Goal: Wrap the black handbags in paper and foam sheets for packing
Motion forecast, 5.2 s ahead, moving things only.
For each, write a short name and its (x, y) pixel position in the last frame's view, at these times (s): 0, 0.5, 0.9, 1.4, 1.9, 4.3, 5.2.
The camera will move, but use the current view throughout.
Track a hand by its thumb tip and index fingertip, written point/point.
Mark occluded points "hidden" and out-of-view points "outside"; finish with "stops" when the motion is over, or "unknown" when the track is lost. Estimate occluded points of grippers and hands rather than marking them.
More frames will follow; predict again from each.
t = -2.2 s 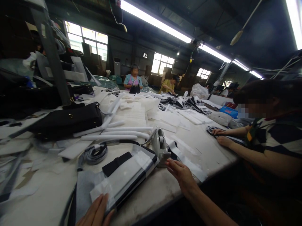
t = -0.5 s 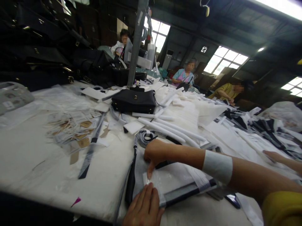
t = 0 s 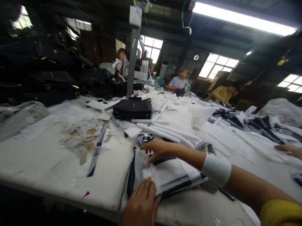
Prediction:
black handbag wrapped in white paper and foam: (166, 175) (166, 175) (163, 176) (162, 176) (162, 178) (171, 192) (171, 192)
hang tag with string: hidden hidden hidden hidden hidden (103, 116) (174, 201)
left hand: (155, 197)/(154, 183) (153, 196)/(153, 181) (145, 187)/(146, 174) (145, 154)/(144, 164) (154, 183)/(137, 163) (94, 91)/(96, 96) unknown
right hand: (147, 165)/(141, 152) (146, 165)/(145, 159) (177, 156)/(172, 153) (189, 172)/(188, 163) (193, 171)/(190, 158) (209, 194)/(209, 182) (182, 195)/(157, 156)

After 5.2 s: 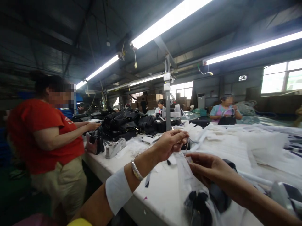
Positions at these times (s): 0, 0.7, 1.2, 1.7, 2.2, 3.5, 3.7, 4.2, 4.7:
hang tag with string: (183, 162) (201, 157) (225, 186) (238, 193) (248, 198) outside outside outside hidden
left hand: (189, 131)/(188, 138) (206, 134)/(199, 140) (224, 138)/(220, 145) (233, 142)/(225, 150) (247, 153)/(239, 160) (207, 196)/(200, 201) (208, 197)/(206, 204) (208, 197)/(204, 198) (208, 197)/(208, 199)
right hand: (187, 162)/(181, 156) (226, 162)/(215, 155) (222, 181)/(219, 153) (236, 192)/(225, 165) (245, 206)/(221, 180) (223, 201)/(227, 214) (209, 197)/(216, 212) (207, 195)/(215, 208) (201, 194)/(221, 210)

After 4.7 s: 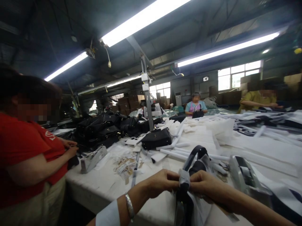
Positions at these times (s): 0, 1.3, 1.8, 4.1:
hang tag with string: hidden (193, 184) (181, 177) outside
left hand: (186, 186)/(187, 187) (174, 175)/(175, 167) (178, 175)/(176, 165) unknown
right hand: (181, 185)/(198, 194) (204, 192)/(191, 175) (187, 171)/(182, 170) (212, 191)/(212, 185)

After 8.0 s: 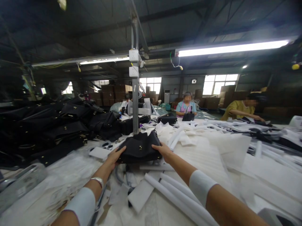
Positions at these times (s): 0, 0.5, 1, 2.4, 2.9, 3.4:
black handbag with gold clasp: (140, 148) (157, 179) outside outside outside hidden
left hand: (125, 146)/(125, 148) (116, 186)/(115, 168) unknown
right hand: (152, 143)/(153, 143) (219, 214)/(205, 176) unknown

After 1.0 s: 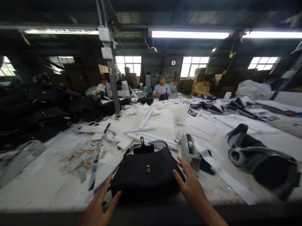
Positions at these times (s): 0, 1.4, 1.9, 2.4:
black handbag with gold clasp: (147, 171) (147, 173) (146, 161) (153, 172)
right hand: (176, 172)/(178, 158) (157, 170)/(159, 162) (169, 170)/(166, 171) (183, 198)/(179, 204)

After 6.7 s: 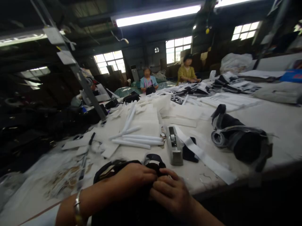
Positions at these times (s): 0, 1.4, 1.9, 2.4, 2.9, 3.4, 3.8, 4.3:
black handbag with gold clasp: (127, 198) (125, 170) (123, 166) stops
right hand: (151, 195)/(151, 195) (147, 183)/(136, 167) (140, 181)/(132, 165) (143, 171)/(133, 168) (148, 166)/(136, 164) (150, 164)/(139, 163) (151, 172)/(138, 171) (149, 196)/(138, 182)

